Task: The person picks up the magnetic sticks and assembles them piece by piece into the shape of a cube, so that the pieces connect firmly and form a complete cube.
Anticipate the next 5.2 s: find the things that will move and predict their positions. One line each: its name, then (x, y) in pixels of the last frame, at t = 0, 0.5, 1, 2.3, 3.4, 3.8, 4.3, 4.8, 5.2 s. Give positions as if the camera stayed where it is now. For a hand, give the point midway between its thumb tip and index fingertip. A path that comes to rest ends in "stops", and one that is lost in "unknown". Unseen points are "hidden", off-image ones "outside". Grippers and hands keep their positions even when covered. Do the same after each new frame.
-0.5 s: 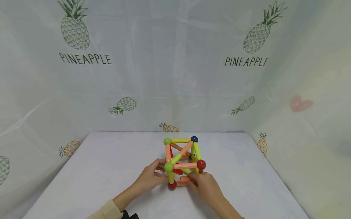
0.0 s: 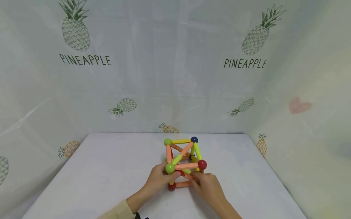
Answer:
left hand: (182, 168) (185, 172) (184, 174) (179, 179) (179, 175) (179, 175) (178, 174) (172, 172) (177, 165)
right hand: (191, 182) (194, 180) (195, 180) (198, 186) stops

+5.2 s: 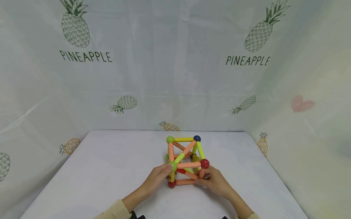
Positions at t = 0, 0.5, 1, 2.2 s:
left hand: (178, 163) (166, 166) (172, 158) (164, 159)

